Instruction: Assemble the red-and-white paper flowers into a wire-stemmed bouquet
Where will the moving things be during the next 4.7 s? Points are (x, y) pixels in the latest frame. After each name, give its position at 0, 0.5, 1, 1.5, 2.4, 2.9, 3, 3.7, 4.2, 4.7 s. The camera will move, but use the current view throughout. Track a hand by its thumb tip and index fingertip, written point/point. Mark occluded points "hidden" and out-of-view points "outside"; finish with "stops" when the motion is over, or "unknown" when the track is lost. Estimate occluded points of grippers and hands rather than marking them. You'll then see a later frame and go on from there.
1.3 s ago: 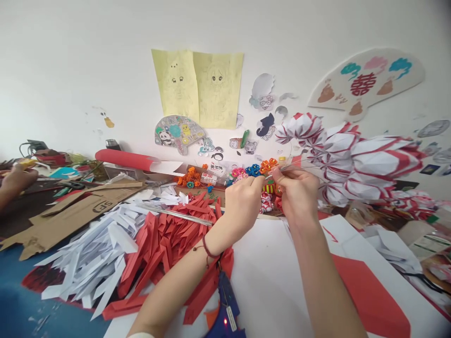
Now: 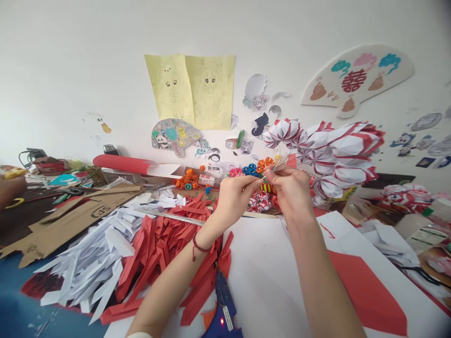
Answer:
red-and-white paper flower bouquet with wire stems: (324, 153) (319, 150) (323, 152) (329, 152) (342, 149) (345, 143) (345, 142) (347, 153) (348, 145) (358, 153)
left hand: (262, 180)/(264, 189) (259, 179)/(257, 191) (253, 180)/(259, 173) (258, 181)/(260, 181) (266, 184)/(265, 182) (264, 178)/(259, 191) (263, 177)/(261, 188) (257, 185)/(264, 182) (269, 181)/(266, 196) (263, 186)/(267, 182)
right hand: (263, 172)/(270, 169) (259, 171)/(264, 169) (262, 165)/(266, 167) (264, 168)/(268, 169) (273, 165)/(277, 165) (269, 167)/(273, 167) (270, 167)/(274, 166) (274, 162)/(280, 168) (277, 165)/(280, 163) (284, 163)/(289, 166)

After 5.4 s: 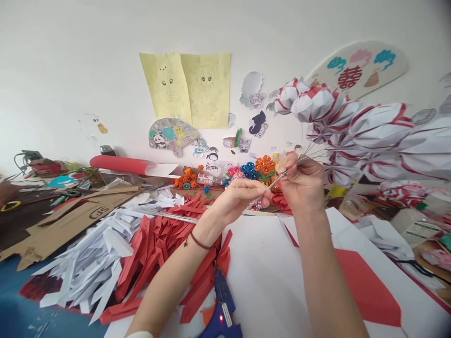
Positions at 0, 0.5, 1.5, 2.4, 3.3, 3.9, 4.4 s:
red-and-white paper flower bouquet with wire stems: (349, 134) (362, 137) (351, 131) (351, 128) (354, 124) (355, 119) (370, 112)
left hand: (267, 189)/(270, 198) (265, 181)/(264, 176) (262, 186)/(261, 189) (262, 178)/(269, 183) (268, 179)/(261, 195) (261, 170)/(259, 186) (277, 191)/(273, 206)
right hand: (287, 167)/(288, 168) (285, 158)/(290, 157) (276, 164)/(282, 161) (280, 165)/(284, 163) (282, 165)/(288, 161) (286, 165)/(289, 164) (304, 165)/(303, 167)

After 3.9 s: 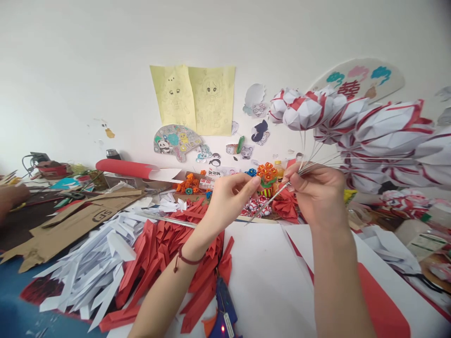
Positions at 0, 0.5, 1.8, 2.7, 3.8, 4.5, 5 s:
red-and-white paper flower bouquet with wire stems: (350, 134) (363, 128) (371, 136) (383, 129) (277, 154) (240, 158) (245, 158)
left hand: (264, 178)/(261, 193) (279, 199)/(276, 213) (287, 200)/(281, 212) (290, 207)/(287, 218) (263, 185)/(261, 177) (243, 176)/(243, 180) (251, 182)/(252, 185)
right hand: (287, 174)/(290, 173) (304, 175)/(303, 176) (304, 180)/(306, 184) (311, 183)/(311, 193) (254, 187)/(254, 186) (245, 193)/(244, 192) (241, 185)/(238, 181)

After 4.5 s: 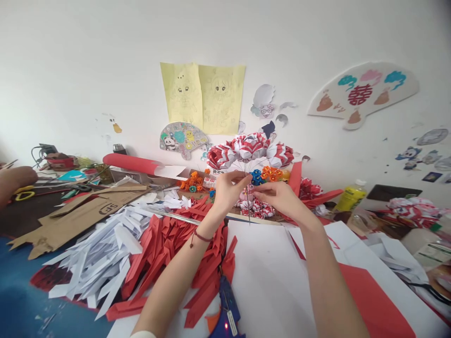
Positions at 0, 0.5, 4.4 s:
red-and-white paper flower bouquet with wire stems: (250, 158) (256, 157) (307, 158)
left hand: (253, 176)/(252, 180) (262, 182)/(261, 185) (266, 187)/(273, 188)
right hand: (253, 193)/(251, 192) (251, 184)/(247, 180) (269, 175)/(275, 175)

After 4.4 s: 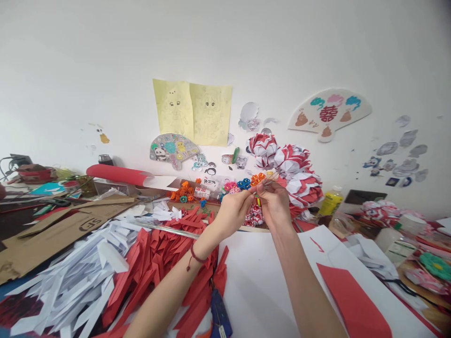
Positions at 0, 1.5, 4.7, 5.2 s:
red-and-white paper flower bouquet with wire stems: (285, 169) (292, 170) (274, 176) (244, 166)
left hand: (252, 196)/(259, 196) (259, 201)/(256, 212) (252, 180)/(256, 189) (242, 188)/(247, 190)
right hand: (254, 185)/(260, 185) (261, 183)/(269, 185) unknown

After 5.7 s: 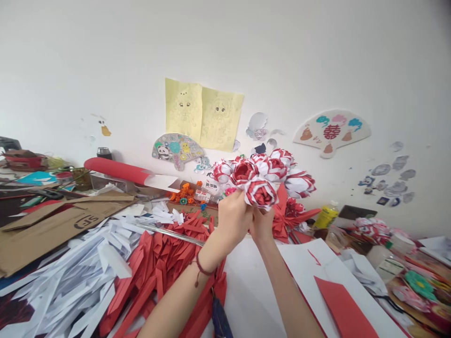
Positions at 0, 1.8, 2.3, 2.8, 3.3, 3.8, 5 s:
red-and-white paper flower bouquet with wire stems: (262, 178) (253, 183) (257, 187) (268, 195) (261, 184) (266, 168) (255, 175)
left hand: (244, 196)/(248, 207) (249, 193)/(249, 193) (249, 207)/(256, 199) (259, 213)/(254, 209) (260, 206)/(249, 211) (259, 195)/(256, 199) (244, 189)/(246, 206)

